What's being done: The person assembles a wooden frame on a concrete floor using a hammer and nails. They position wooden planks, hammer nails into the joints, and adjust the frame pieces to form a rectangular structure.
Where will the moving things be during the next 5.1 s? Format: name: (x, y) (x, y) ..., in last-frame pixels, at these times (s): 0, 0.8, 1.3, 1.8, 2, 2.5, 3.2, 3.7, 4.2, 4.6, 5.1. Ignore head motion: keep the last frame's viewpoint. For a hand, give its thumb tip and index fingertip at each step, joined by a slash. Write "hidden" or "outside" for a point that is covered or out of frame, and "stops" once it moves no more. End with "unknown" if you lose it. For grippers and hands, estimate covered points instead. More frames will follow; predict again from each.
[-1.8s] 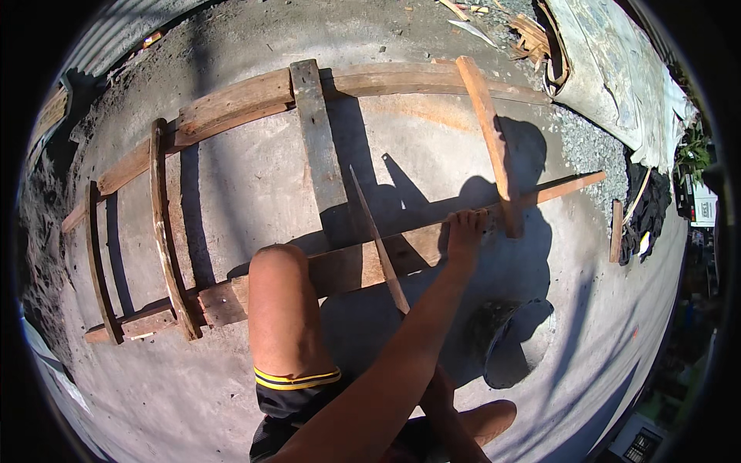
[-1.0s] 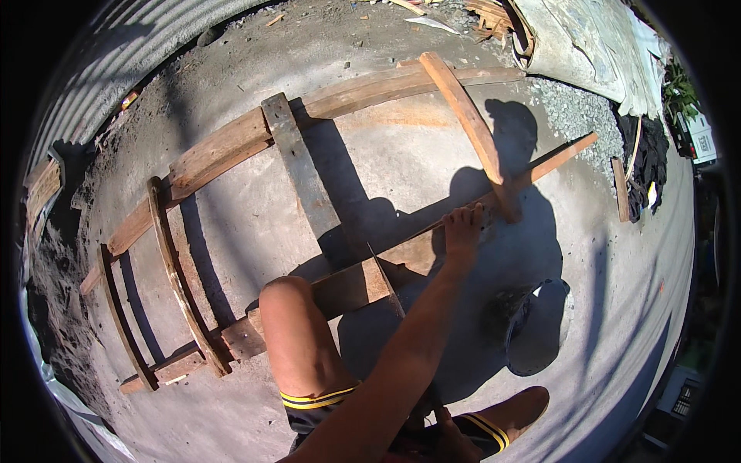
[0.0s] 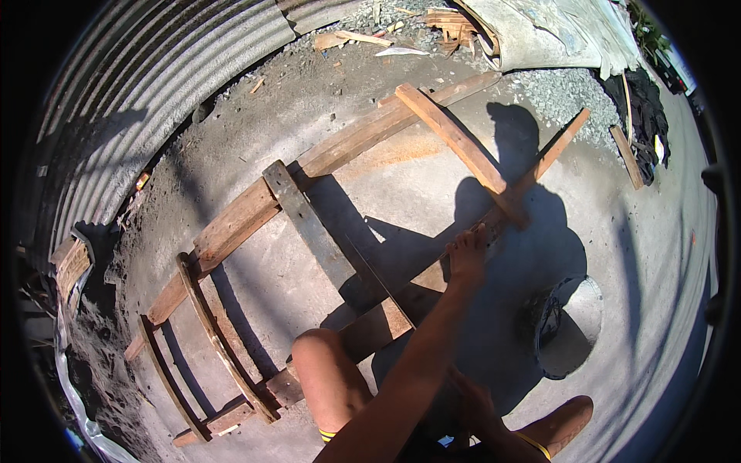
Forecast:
hand saw with orange handle: (399, 310) hidden hidden (395, 320) (372, 313) (402, 315) hidden hidden (413, 339) (401, 343) (456, 383)
short wooden plank piece: (431, 278) (424, 269) (418, 273) (436, 281) (443, 279) (430, 281) (417, 277) (415, 276) (434, 286) (440, 282) (424, 286)
left hand: (478, 261)/(478, 216) (461, 275)/(471, 223) (467, 251)/(474, 223) (482, 261)/(484, 223) (486, 260)/(488, 224) (475, 276)/(480, 225) (461, 273)/(473, 224) (463, 259)/(478, 225) (484, 257)/(494, 229) (484, 260)/(491, 222) (475, 278)/(487, 226)
right hand: (450, 396)/(449, 368) (494, 457)/(495, 425) (474, 439)/(477, 406) (456, 431)/(461, 417) (460, 397)/(456, 382) (459, 402)/(455, 375) (470, 400)/(473, 369) (481, 427)/(486, 395) (502, 449)/(500, 429) (491, 435)/(487, 421) (471, 459)/(480, 424)

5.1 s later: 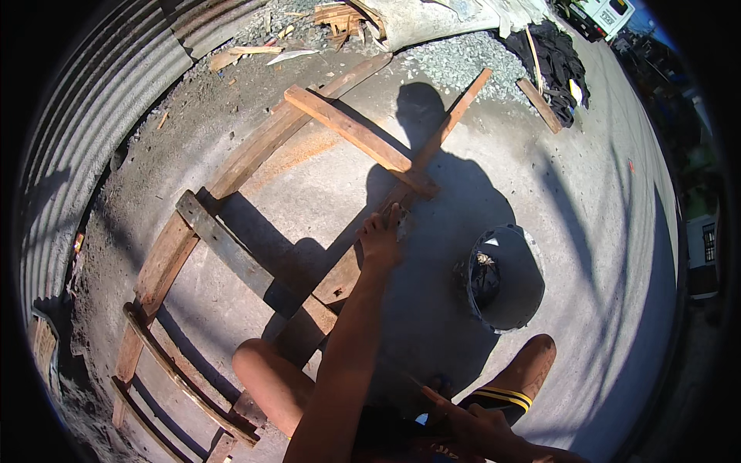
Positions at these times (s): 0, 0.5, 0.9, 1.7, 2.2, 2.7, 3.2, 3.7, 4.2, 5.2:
hand saw with orange handle: (376, 361) (393, 357) (378, 343) (528, 364) (541, 349) (555, 343) stops
short wooden plank piece: (345, 275) (367, 255) (364, 256) (332, 198) (414, 287) (377, 349) (368, 341) (369, 320) (367, 315) (379, 298)
cement-stained plastic bucket: (504, 278) (504, 278) (504, 278) (504, 278) (504, 278) (504, 278) (514, 259) (530, 255) stops
left hand: (395, 256)/(392, 203) (379, 255)/(382, 205) (369, 259)/(377, 203) (323, 159)/(319, 160) (437, 310)/(406, 280) (408, 394)/(406, 375) (342, 359)/(313, 354) (342, 347)/(335, 332) (400, 344)/(358, 328) (401, 378)/(394, 371)
right hand: (441, 432)/(434, 396) (444, 431)/(437, 391) (419, 403)/(402, 377) (579, 413)/(588, 397) (507, 377)/(517, 370) (519, 298)/(549, 284) (551, 252)/(556, 238) (545, 283)/(561, 276) (549, 289)/(553, 290) (511, 253)/(512, 244)

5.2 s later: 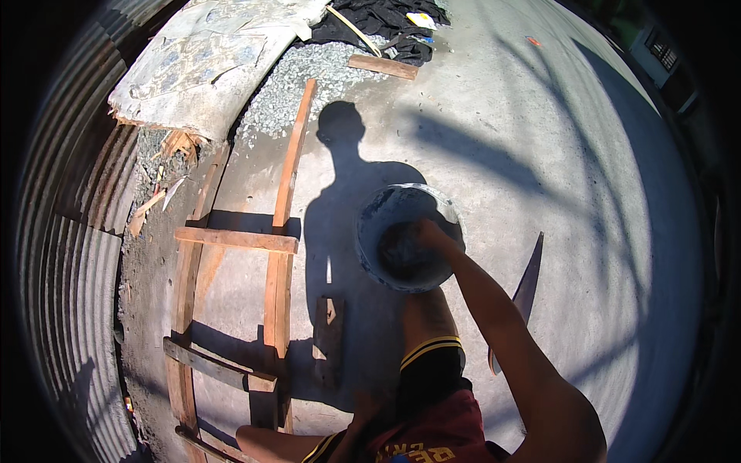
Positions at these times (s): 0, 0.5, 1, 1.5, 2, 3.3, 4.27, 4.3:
left hand: (384, 396)/(378, 392) (371, 383)/(338, 358) (378, 388)/(340, 361) (379, 385)/(340, 359) (379, 384)/(337, 359) (328, 319)/(314, 312) stops
right hand: (412, 238)/(411, 228) (408, 227)/(411, 223) (384, 255)/(382, 252) (399, 253)/(400, 247) (402, 236)/(402, 232) (409, 279)/(406, 279) stops

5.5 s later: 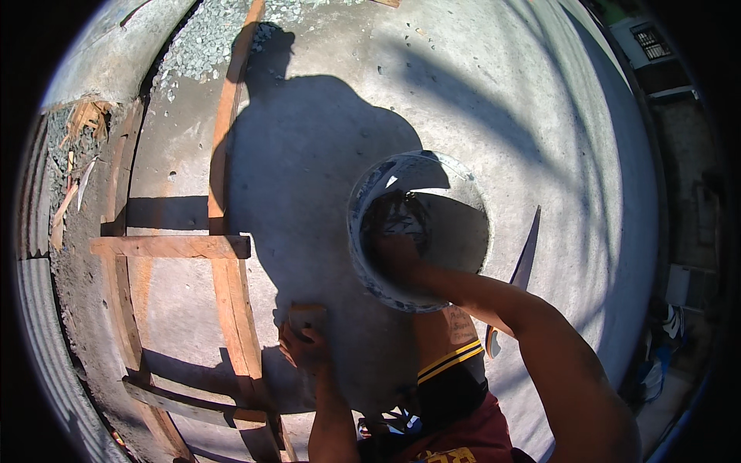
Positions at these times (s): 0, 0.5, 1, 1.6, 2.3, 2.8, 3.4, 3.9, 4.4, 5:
cement-stained plastic bucket: (419, 230) (419, 230) (419, 230) (419, 230) (419, 230) (419, 230) (419, 230) (421, 212) (408, 217) (402, 211)
bunch of rusty nails: hidden hidden hidden hidden hidden hidden (379, 360) (366, 317) stops
right hand: (374, 254)/(376, 249) (416, 244)/(411, 239) (400, 237)/(398, 231) (412, 239)/(412, 231) (391, 220)/(388, 209) (382, 228)/(382, 233) (378, 375)/(379, 373) (427, 200)/(425, 196) (429, 206)/(425, 193) (421, 208)/(415, 199)

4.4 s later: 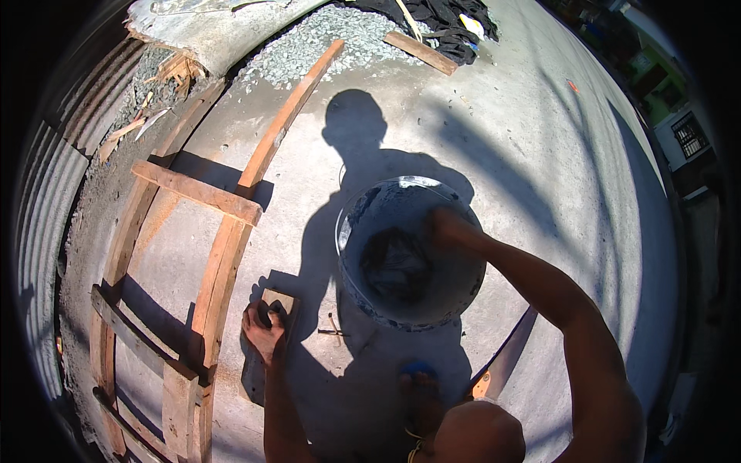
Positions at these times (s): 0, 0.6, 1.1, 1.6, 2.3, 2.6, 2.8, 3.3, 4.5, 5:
claw hammer: hidden hidden outside outside outside (269, 413) (257, 412) (339, 409) (286, 453) (297, 446)
single long nail: hidden hidden hidden (300, 418) outside outside outside (285, 456) (281, 454) (277, 459)
left hand: (269, 310)/(257, 301) (320, 421)/(311, 414) (357, 376)/(346, 369) (299, 422)/(294, 411) outside outside outside (297, 460)/(287, 458) (297, 457)/(296, 458) (293, 456)/outside
right hand: (431, 243)/(430, 231) (424, 245)/(421, 237) (431, 249)/(413, 229) (394, 366)/(385, 352) outside (273, 430)/(262, 422) (262, 429)/(253, 419) (368, 418)/(367, 406) outside/(313, 451) (313, 452)/(310, 436)

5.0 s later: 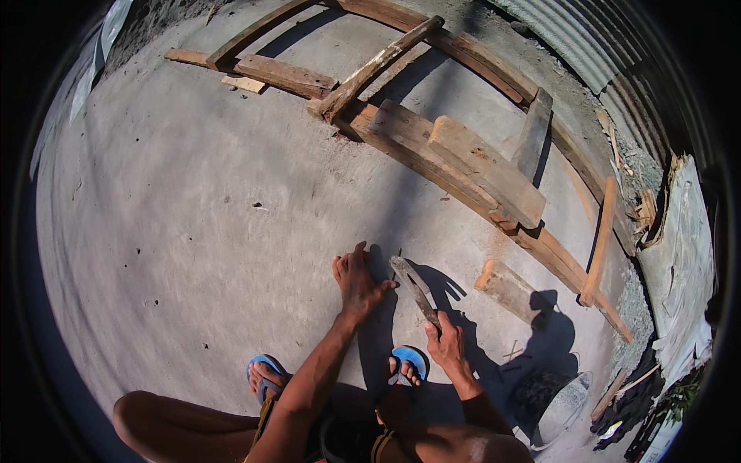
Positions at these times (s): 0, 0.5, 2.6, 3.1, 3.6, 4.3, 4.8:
claw hammer: (421, 299) (417, 300) (448, 371) (508, 389) (509, 383) (610, 398) (585, 381)
single long nail: (397, 262) (390, 273) hidden (532, 317) (542, 297) (541, 314) (540, 313)
right hand: (428, 325)/(434, 319) (421, 324)/(425, 324) (429, 398)/(433, 396) (486, 403)/(489, 406) (480, 398)/(481, 396) (582, 407)/(594, 404) (554, 401)/(580, 393)

